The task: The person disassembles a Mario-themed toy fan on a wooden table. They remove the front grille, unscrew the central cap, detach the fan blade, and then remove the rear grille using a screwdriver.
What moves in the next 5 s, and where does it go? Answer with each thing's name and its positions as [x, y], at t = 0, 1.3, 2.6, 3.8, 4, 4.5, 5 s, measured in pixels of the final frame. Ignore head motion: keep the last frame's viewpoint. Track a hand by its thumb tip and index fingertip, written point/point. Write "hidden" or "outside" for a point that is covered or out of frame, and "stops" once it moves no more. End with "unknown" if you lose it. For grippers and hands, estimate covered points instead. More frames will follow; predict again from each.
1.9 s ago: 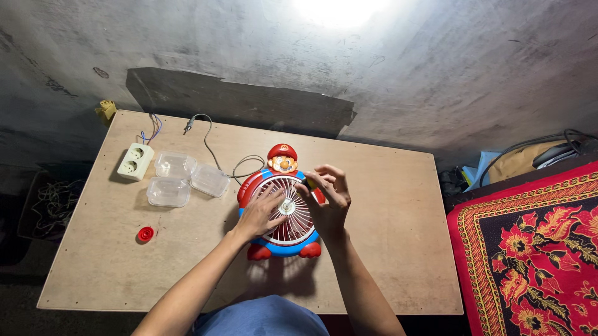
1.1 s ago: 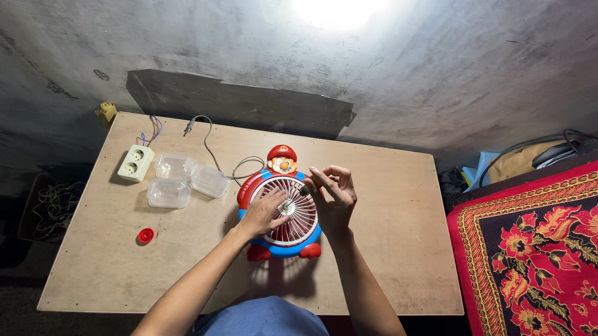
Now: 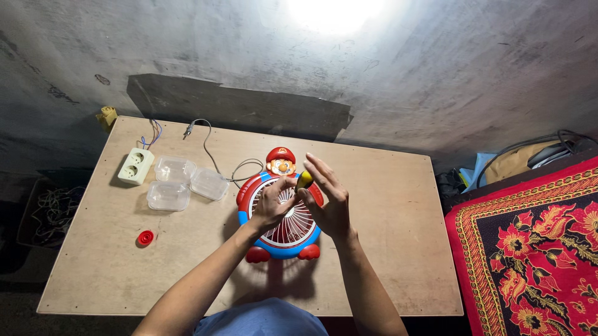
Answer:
left hand: [301, 194]/[297, 187] [302, 195]/[297, 182] [309, 190]/[301, 179] [311, 194]/[298, 175] [303, 199]/[303, 165] [299, 192]/[301, 178] [302, 201]/[304, 168]
right hand: [302, 189]/[306, 162] [299, 181]/[312, 161] [303, 178]/[315, 161] [303, 179]/[312, 161] [307, 179]/[312, 159] [308, 179]/[317, 156] [310, 181]/[313, 162]

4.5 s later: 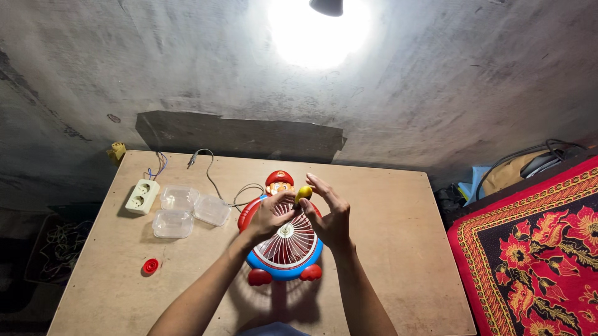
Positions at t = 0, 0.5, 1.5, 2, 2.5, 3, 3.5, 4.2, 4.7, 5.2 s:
yellow and black screwdriver: [300, 200] [300, 202] [297, 205] [299, 205] [299, 204] [299, 204] [302, 200] [300, 200] [306, 200] [325, 194]
left hand: [297, 213]/[298, 198] [300, 221]/[300, 189] [297, 218]/[300, 187] [300, 219]/[299, 204] [300, 221]/[303, 189] [294, 217]/[298, 203] [302, 223]/[299, 192] [301, 211]/[295, 200] [289, 237]/[287, 205] [264, 223]/[253, 199]
right hand: [303, 199]/[310, 176] [305, 200]/[307, 183] [305, 201]/[303, 182] [298, 200]/[308, 178] [297, 203]/[300, 183] [295, 206]/[304, 181] [303, 200]/[312, 177] [294, 206]/[311, 188] [310, 198]/[320, 178] [352, 188]/[356, 177]

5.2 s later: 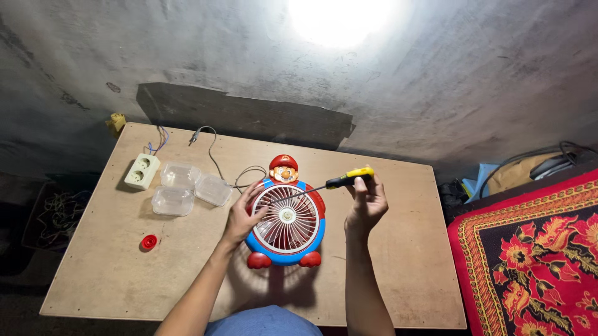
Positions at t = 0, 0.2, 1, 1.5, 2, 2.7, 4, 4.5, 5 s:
yellow and black screwdriver: [332, 184] [326, 179] [201, 176] [166, 187] [169, 186] [229, 188] [332, 219] [329, 219] [332, 200]
left hand: [267, 208]/[257, 183] [241, 202]/[245, 185] [150, 211]/[153, 210] [151, 231]/[151, 226] [149, 222]/[145, 209] [213, 193]/[220, 185] [314, 212]/[313, 191] [308, 209]/[307, 189] [287, 220]/[281, 190]
right hand: [361, 180]/[366, 169] [355, 177]/[354, 172] [227, 170]/[235, 156] [187, 183]/[197, 165] [191, 185]/[203, 168] [252, 202]/[258, 177] [327, 225]/[337, 220] [324, 225]/[339, 217] [302, 210]/[313, 195]

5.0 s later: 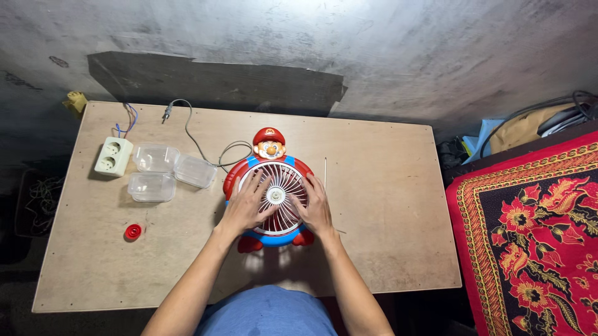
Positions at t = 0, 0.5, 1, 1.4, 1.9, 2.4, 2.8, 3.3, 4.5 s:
white round fan grille: [275, 197] [276, 200] [276, 199] [280, 189] [275, 184] [240, 186] [170, 204] [142, 233] [134, 241]
left hand: [277, 208]/[268, 176] [268, 220]/[272, 184] [270, 221]/[277, 178] [274, 204]/[277, 164] [239, 163]/[234, 154] [201, 168]/[198, 156] [129, 190]/[125, 179] [121, 224]/[116, 216] [184, 192]/[174, 174]
right hand: [293, 196]/[304, 178] [293, 207]/[300, 187] [299, 216]/[298, 188] [304, 207]/[305, 179] [295, 204]/[301, 177] [264, 206]/[270, 170] [191, 210]/[203, 176] [156, 235]/[167, 208] [211, 198]/[224, 176]

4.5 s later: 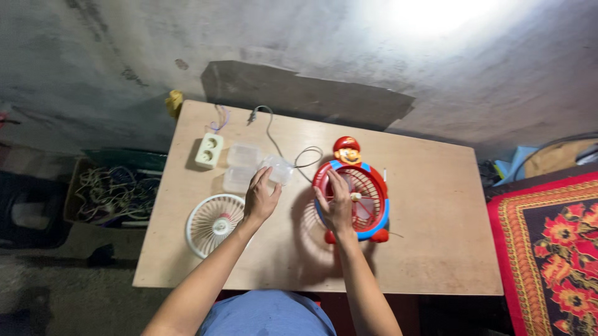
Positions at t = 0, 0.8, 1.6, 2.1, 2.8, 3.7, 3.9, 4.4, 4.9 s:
yellow and black screwdriver: [385, 177] [385, 177] [387, 203] [414, 184] [417, 169] [403, 176] [401, 176] [396, 182] [395, 178]
left hand: [279, 184]/[269, 168] [323, 180]/[312, 166] [358, 182]/[351, 162] [377, 173]/[384, 165] [372, 180]/[373, 172] [351, 200]/[351, 194] stops
right hand: [316, 189]/[330, 171] [381, 187]/[384, 182] [380, 205]/[383, 199] [401, 187]/[398, 178] [415, 165]/[408, 159] [403, 173]/[403, 169] [400, 174]/[401, 171] [396, 183]/[398, 173] [392, 181]/[404, 168]

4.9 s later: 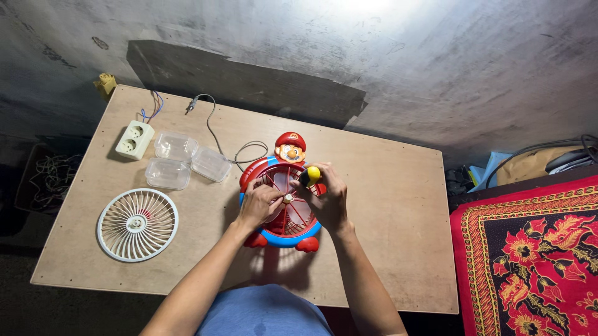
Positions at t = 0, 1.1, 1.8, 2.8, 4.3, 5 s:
left hand: [282, 199]/[282, 195] [305, 195]/[307, 161] [306, 190]/[303, 168] [302, 190]/[308, 172] [297, 185]/[304, 170] [297, 188]/[307, 167]
right hand: [291, 184]/[306, 169] [305, 178]/[314, 153] [305, 177]/[319, 153] [308, 178]/[318, 145] [307, 178]/[313, 152] [310, 174]/[310, 149]

